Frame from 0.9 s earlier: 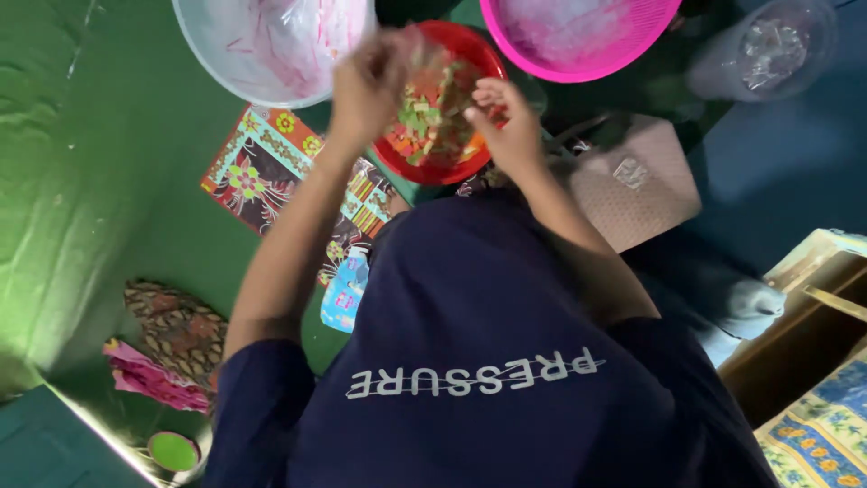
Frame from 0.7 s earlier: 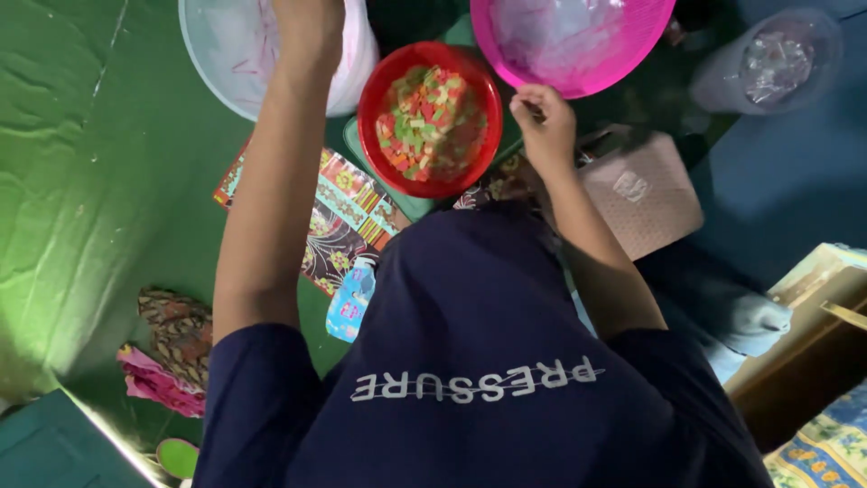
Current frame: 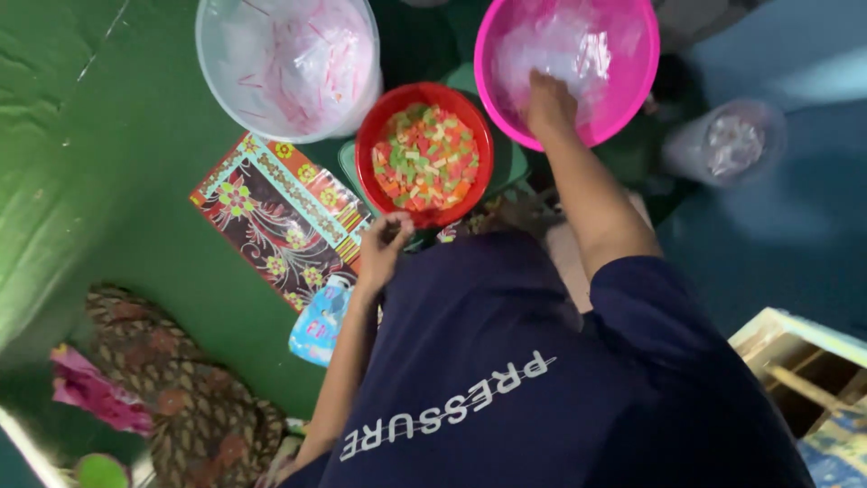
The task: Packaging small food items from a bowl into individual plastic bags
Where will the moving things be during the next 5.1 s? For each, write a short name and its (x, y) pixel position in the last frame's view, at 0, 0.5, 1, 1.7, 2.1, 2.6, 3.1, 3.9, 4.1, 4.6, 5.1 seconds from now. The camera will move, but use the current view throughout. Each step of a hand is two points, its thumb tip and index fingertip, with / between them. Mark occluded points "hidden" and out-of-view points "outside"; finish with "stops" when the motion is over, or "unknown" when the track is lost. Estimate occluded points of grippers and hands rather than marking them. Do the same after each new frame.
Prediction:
small clear plastic bag: hidden hidden (428, 219) (389, 225) (385, 226) (384, 220) (396, 223) (380, 197) (375, 192) (375, 186) (387, 196)
handful of colorful snack pieces: hidden hidden hidden hidden hidden hidden hidden hidden hidden (428, 175) (399, 174)
left hand: (410, 226)/(409, 218) (413, 230)/(409, 221) (428, 223)/(430, 215) (399, 225)/(387, 217) (389, 226)/(378, 221) (381, 243)/(386, 220) (396, 237)/(398, 227) (361, 214)/(371, 206) (355, 202)/(364, 190) (365, 192)/(365, 189) (390, 192)/(375, 179)
right hand: (523, 107)/(534, 73) (523, 115)/(545, 118) (439, 199)/(448, 204) (386, 229)/(393, 227) (385, 219)/(384, 222) (399, 216)/(407, 222) (401, 214)/(419, 231) (411, 186)/(411, 183) (415, 182)/(422, 189) (430, 160)/(422, 159) (397, 167)/(392, 157)

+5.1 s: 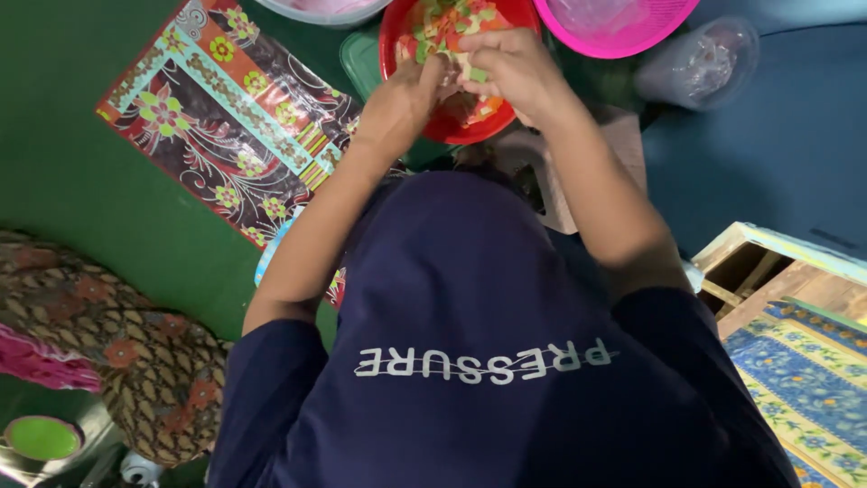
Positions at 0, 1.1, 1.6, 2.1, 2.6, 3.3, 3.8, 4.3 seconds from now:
small clear plastic bag: (452, 95) (455, 104) (466, 82) hidden hidden hidden hidden hidden
small clear plastic bag: hidden hidden hidden hidden hidden (522, 87) (497, 109) (475, 121)
handful of colorful snack pieces: (469, 68) (459, 115) (465, 95) hidden hidden hidden hidden hidden
left hand: (456, 91)/(438, 72) (454, 90)/(452, 91) (438, 117)/(430, 101) (419, 152)/(414, 141) (431, 157)/(428, 150) (526, 122)/(509, 103) (488, 115)/(483, 110) (477, 136)/(470, 130)
right hand: (472, 57)/(457, 45) (462, 87)/(458, 84) (482, 70)/(467, 64) unknown

